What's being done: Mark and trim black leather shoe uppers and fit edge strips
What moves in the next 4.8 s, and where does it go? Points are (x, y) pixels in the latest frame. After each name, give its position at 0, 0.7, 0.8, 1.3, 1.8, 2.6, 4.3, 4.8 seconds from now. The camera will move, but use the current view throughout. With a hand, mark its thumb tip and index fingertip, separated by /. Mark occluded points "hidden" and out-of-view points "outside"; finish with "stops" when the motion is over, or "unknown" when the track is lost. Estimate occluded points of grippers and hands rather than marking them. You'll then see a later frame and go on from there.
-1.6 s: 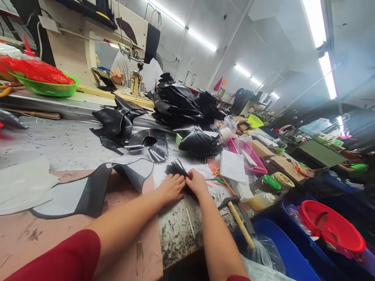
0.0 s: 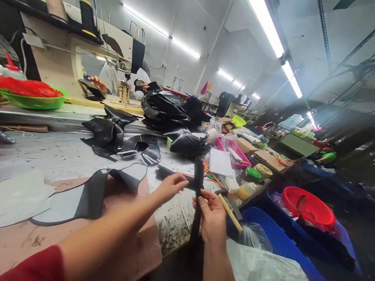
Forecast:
black zipper strip: (198, 199) (106, 255) (76, 268) outside outside outside hidden outside
left hand: (183, 183)/(183, 184) (99, 270)/outside outside outside outside outside unknown
right hand: (199, 197)/(202, 190) (114, 263)/(100, 263) (90, 280)/outside outside outside outside (174, 190)/(173, 190) (175, 186)/(175, 185)

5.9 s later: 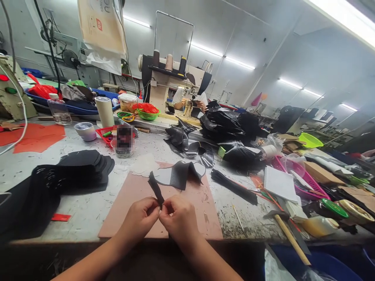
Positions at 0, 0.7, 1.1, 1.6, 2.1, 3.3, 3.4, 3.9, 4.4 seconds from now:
black zipper strip: (162, 204) (159, 205) (160, 204) (160, 206) (163, 205) (161, 208) (161, 209) (161, 212) (163, 211)
left hand: (159, 207)/(157, 217) (157, 209)/(153, 218) (158, 209)/(155, 220) (158, 211)/(153, 221) (159, 206)/(156, 214) (160, 214)/(156, 228) (160, 214)/(153, 229) (157, 217)/(151, 226) (158, 216)/(152, 228)
right hand: (167, 207)/(163, 211) (165, 211)/(159, 213) (165, 210)/(160, 214) (166, 211)/(163, 217) (169, 206)/(164, 209) (168, 213)/(164, 217) (168, 213)/(164, 218) stops

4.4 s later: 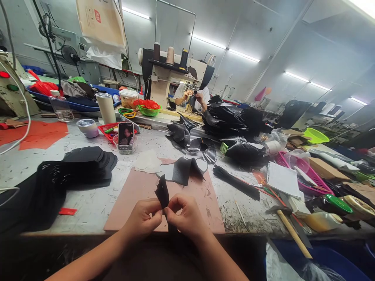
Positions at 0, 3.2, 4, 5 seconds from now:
black zipper strip: (166, 206) (134, 203) (171, 211) (178, 211)
left hand: (161, 211)/(155, 222) (139, 198)/(138, 189) (142, 203)/(147, 203) (187, 189)/(181, 183)
right hand: (168, 209)/(169, 214) (231, 172)/(227, 170) (175, 206)/(168, 206) (180, 219)/(173, 212)

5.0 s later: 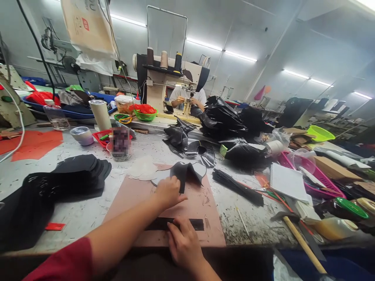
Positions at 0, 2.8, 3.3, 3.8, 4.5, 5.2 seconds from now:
black zipper strip: (173, 224) (167, 230) (164, 230) (163, 230) stops
black leather shoe upper with grey lining: (180, 176) (167, 199) (167, 201) (167, 202) (168, 198) (168, 195)
left hand: (183, 198)/(177, 191) (133, 239)/(136, 242) (136, 242)/(137, 235) (143, 244)/(136, 239) (148, 240)/(149, 224) (158, 247)/(157, 225)
right hand: (174, 233)/(167, 225) (147, 221)/(147, 224) (151, 221)/(154, 214) (149, 227)/(147, 221) (164, 222)/(166, 219) (165, 226)/(167, 226)

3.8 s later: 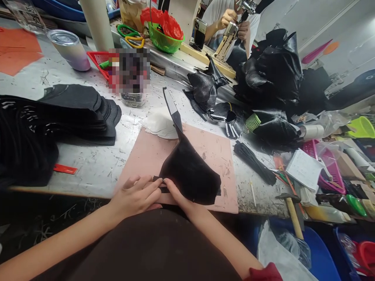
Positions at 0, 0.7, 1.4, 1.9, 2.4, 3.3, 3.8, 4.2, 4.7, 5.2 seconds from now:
black zipper strip: (185, 192) (182, 190) (184, 189) (183, 189) (185, 188) (189, 187) (190, 187) (191, 188) (195, 190) (185, 190)
black leather shoe upper with grey lining: (186, 164) (188, 161) (189, 158) (189, 156) (187, 154) (187, 153) (186, 153) (186, 153) (189, 154) (199, 162)
left hand: (163, 201)/(154, 194) (168, 199)/(168, 183) (179, 206)/(176, 185) (181, 207)/(178, 185) (181, 205)/(181, 186) (181, 194)/(184, 185) (181, 191)/(187, 183) (188, 199)/(191, 188) (190, 209)/(188, 189) (194, 187)/(189, 185)
right hand: (170, 187)/(167, 180) (186, 185)/(186, 181) (187, 188)/(186, 188) (187, 187)/(186, 185) (194, 182)/(195, 180) (194, 180)/(193, 171) (194, 180)/(193, 171) (194, 179)/(193, 173) (201, 184)/(202, 182) (207, 198)/(202, 186)

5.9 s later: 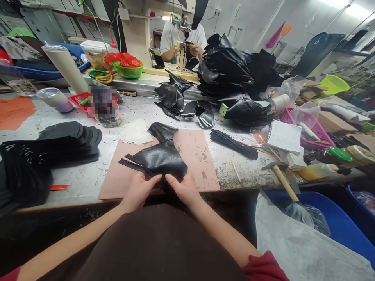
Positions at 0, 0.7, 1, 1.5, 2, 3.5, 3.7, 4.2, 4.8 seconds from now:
black zipper strip: (152, 176) (156, 174) (156, 175) (159, 180) (156, 176) (170, 174) (181, 173) (185, 168) (183, 165)
black leather shoe upper with grey lining: (162, 153) (164, 151) (162, 153) (161, 154) (162, 153) (170, 153) (176, 150) (176, 146) (176, 146)
thin white marking pen: (236, 171) (236, 171) (236, 171) (236, 171) (236, 171) (236, 171) (236, 171) (233, 167) (213, 167)
left hand: (165, 175)/(162, 174) (167, 172)/(162, 168) (168, 174)/(161, 169) (173, 179)/(168, 169) (169, 177)/(166, 177) (181, 191)/(178, 181) (182, 203)/(183, 188) (181, 198)/(188, 197) (186, 181)/(190, 184)

